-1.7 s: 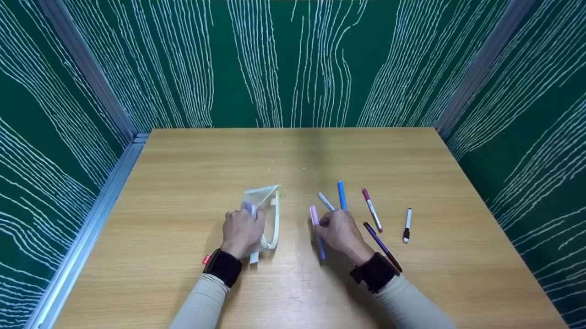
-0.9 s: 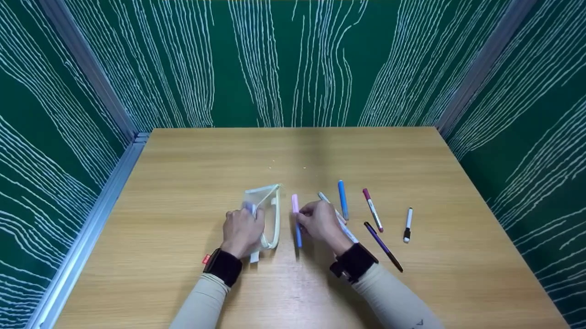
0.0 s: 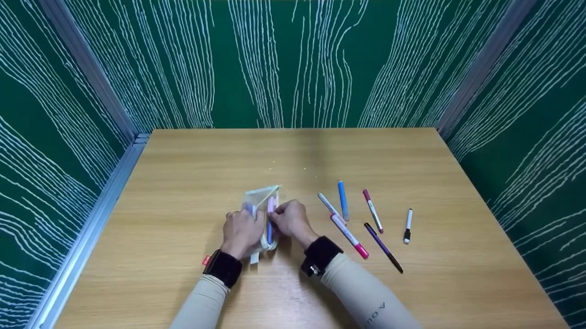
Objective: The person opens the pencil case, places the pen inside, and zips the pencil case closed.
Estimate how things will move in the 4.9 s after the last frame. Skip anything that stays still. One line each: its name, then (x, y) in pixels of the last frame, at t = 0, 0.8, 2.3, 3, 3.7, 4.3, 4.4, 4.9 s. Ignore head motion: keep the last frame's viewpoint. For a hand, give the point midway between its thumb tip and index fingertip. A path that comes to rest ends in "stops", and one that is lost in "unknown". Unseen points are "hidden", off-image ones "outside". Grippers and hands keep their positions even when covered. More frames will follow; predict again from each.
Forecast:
right hand: (281, 215) (275, 218) (301, 216) (314, 219) (336, 213) (346, 213) stops

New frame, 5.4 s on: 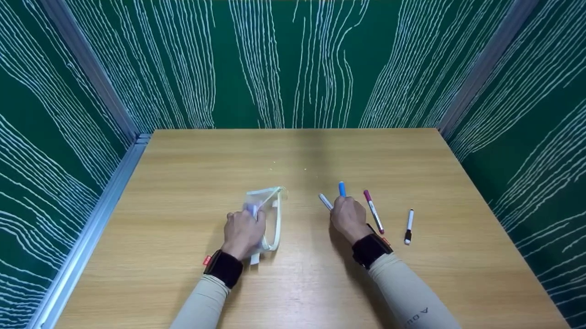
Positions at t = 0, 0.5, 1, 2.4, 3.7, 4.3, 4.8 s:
white pen with grey cap: (331, 207) (331, 205) (329, 202) (279, 218) hidden hidden hidden
right hand: (349, 210) (351, 209) (346, 205) (292, 219) (273, 220) (278, 217) (290, 213)

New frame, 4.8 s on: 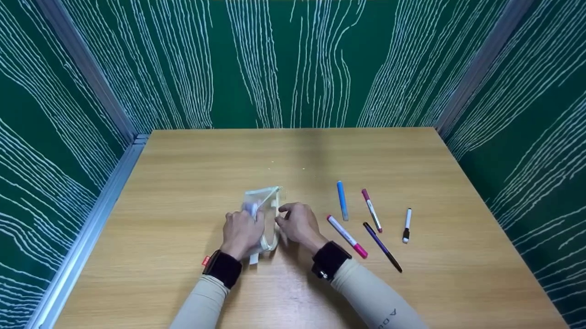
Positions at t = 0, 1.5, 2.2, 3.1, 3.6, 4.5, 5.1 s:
thick white marker with pink cap: (347, 237) (347, 237) (336, 227) (330, 225) (322, 226) (291, 221) (275, 221)
right hand: (289, 213) (346, 221) (361, 229) (343, 228) (332, 226) (301, 218) (284, 218)

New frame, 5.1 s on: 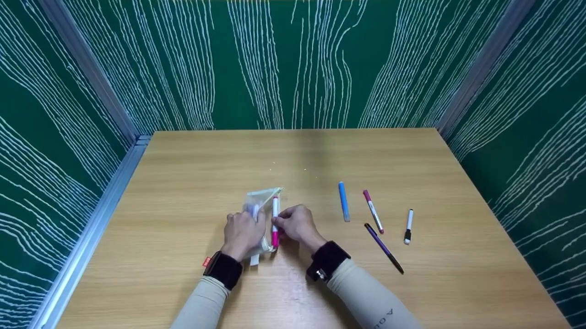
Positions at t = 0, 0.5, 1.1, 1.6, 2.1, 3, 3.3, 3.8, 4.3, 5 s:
light blue pen: (344, 202) (344, 202) (344, 202) (344, 202) (344, 202) (344, 202) (344, 202) (341, 193) (341, 196) (330, 203)
right hand: (285, 219) (282, 217) (287, 217) (296, 215) (311, 216) (341, 202) (351, 202) (355, 204) (358, 205) (344, 212)

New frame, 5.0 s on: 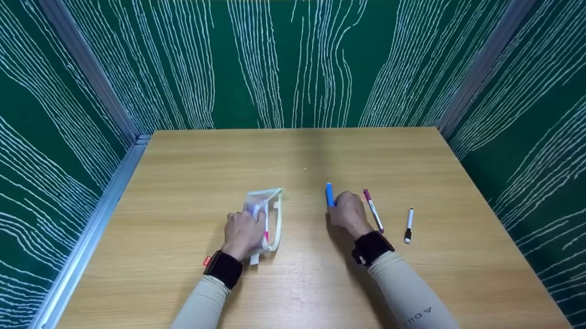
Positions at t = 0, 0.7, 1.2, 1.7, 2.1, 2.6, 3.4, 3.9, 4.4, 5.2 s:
light blue pen: (331, 201) (301, 212) (280, 221) (268, 219) (263, 208) hidden hidden hidden hidden hidden
right hand: (345, 210) (312, 216) (292, 224) (278, 225) (272, 220) (278, 218) (298, 215) (313, 214) (336, 214) (382, 229)

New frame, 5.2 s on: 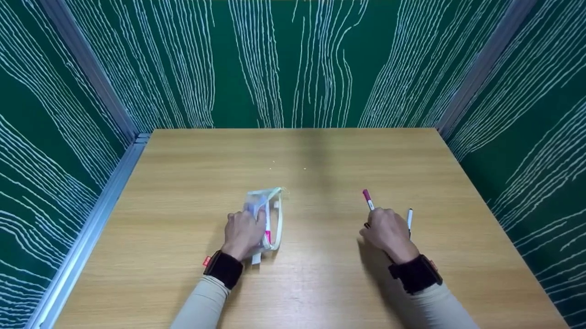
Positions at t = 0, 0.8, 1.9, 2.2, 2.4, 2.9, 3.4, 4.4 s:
dark purple pen: (367, 226) (376, 240) (366, 237) (352, 235) (342, 233) (325, 229) (306, 224) (282, 226)
right hand: (381, 229) (398, 243) (381, 238) (363, 233) (352, 230) (332, 226) (314, 221) (290, 221)

